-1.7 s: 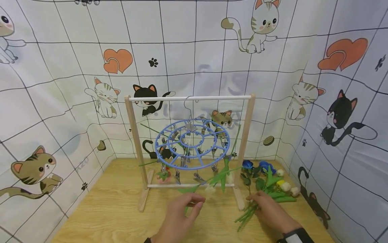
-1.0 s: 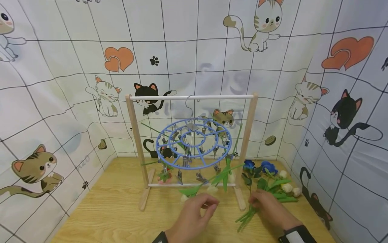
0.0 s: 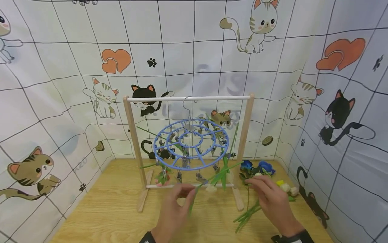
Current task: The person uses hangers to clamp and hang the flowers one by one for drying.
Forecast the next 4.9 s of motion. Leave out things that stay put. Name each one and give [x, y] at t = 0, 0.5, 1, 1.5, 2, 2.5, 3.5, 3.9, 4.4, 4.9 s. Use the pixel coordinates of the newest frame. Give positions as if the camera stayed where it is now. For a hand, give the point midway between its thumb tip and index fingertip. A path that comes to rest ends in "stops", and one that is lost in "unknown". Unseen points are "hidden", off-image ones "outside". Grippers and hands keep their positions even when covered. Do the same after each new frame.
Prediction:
white tulip: [255, 178] [246, 186] [226, 200] [201, 213] [189, 204] [185, 199] [180, 194] [183, 191] [184, 192] [181, 191]
left hand: [197, 191] [181, 181] [184, 176] [186, 175] [187, 179] [185, 180] [184, 179] stops
right hand: [252, 184] [256, 183] [242, 191] [220, 202] [210, 195] [209, 188] [208, 180] [208, 179] [209, 181] [221, 187]

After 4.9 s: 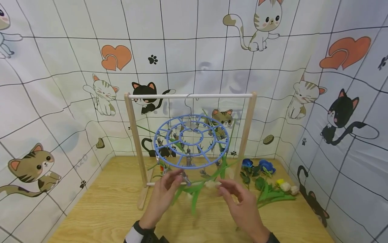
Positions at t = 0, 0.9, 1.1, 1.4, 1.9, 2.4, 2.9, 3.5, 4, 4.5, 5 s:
white tulip: [182, 189] [176, 187] [174, 186] [169, 182] [164, 178] [165, 176] stops
white tulip: [267, 195] [267, 195] [267, 195] [267, 195] [267, 195] [272, 196] [271, 191] [256, 186] [248, 185] [244, 190] [228, 187]
left hand: [185, 174] [181, 172] [178, 170] [173, 168] [167, 164] [165, 164] [159, 173] [185, 192] [199, 187] [201, 181] [202, 176]
right hand: [223, 186] [253, 197] [254, 200] [255, 204] [256, 207] [255, 212] [258, 204] [252, 185] [249, 177] [245, 168] [238, 165]

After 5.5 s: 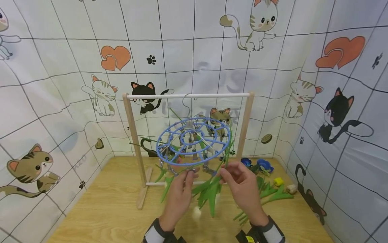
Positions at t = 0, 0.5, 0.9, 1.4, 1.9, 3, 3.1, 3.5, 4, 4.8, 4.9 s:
white tulip: [214, 183] [208, 186] [202, 186] [199, 189] [195, 187] [194, 188] [194, 188] [193, 187] [188, 186] [176, 180] [174, 181]
left hand: [198, 173] [197, 172] [196, 173] [194, 174] [190, 176] [192, 175] [192, 174] [193, 174] [191, 174] [180, 170] [178, 170]
right hand: [224, 171] [218, 176] [212, 177] [209, 178] [208, 178] [206, 178] [206, 178] [206, 180] [212, 186] [232, 191] [235, 192]

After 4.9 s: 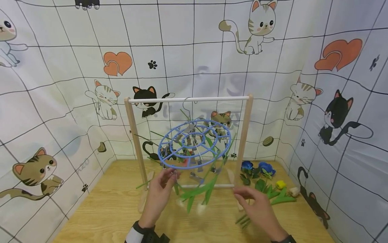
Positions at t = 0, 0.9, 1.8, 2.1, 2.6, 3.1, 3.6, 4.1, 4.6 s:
white tulip: [175, 183] [166, 179] [164, 173] [164, 173] [164, 173] [164, 173] hidden hidden hidden
blue rose: [265, 173] [265, 173] [268, 173] [271, 173] [279, 177] [282, 180] [280, 186] [260, 183] [264, 187]
left hand: [178, 173] [167, 168] [165, 187] [167, 188] [172, 190] [173, 184] [178, 170] [175, 169] [166, 166]
right hand: [236, 194] [255, 206] [257, 213] [257, 211] [258, 198] [256, 190] [251, 186] [252, 181] [254, 180]

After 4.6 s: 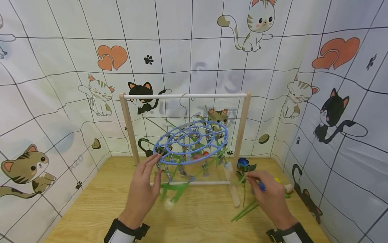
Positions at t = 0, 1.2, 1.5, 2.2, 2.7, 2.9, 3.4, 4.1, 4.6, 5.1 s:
blue rose: [261, 185] [216, 207] [206, 200] [199, 197] [193, 198] [192, 199] [190, 197] [192, 186] stops
left hand: [162, 164] [203, 172] [202, 167] [197, 163] [196, 164] [195, 165] [195, 168] stops
right hand: [250, 178] [233, 171] [226, 170] [222, 170] [220, 167] [220, 168] [219, 168] [218, 170] [215, 171] [214, 174]

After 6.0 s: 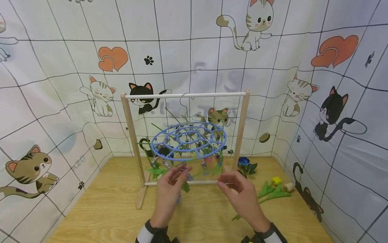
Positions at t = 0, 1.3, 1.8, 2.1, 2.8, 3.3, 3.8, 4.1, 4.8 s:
blue rose: [184, 189] [171, 185] [164, 189] [161, 187] [158, 184] stops
yellow tulip: [275, 183] [275, 183] [275, 183] [275, 183] [275, 184] [269, 178] [253, 178] [247, 178] [237, 199]
left hand: [189, 168] [176, 164] [172, 166] [165, 170] [168, 186] [185, 194] [191, 196] [189, 190] [186, 172]
right hand: [222, 181] [242, 194] [244, 198] [247, 206] [248, 207] [250, 190] [245, 183] [243, 180] [235, 182]

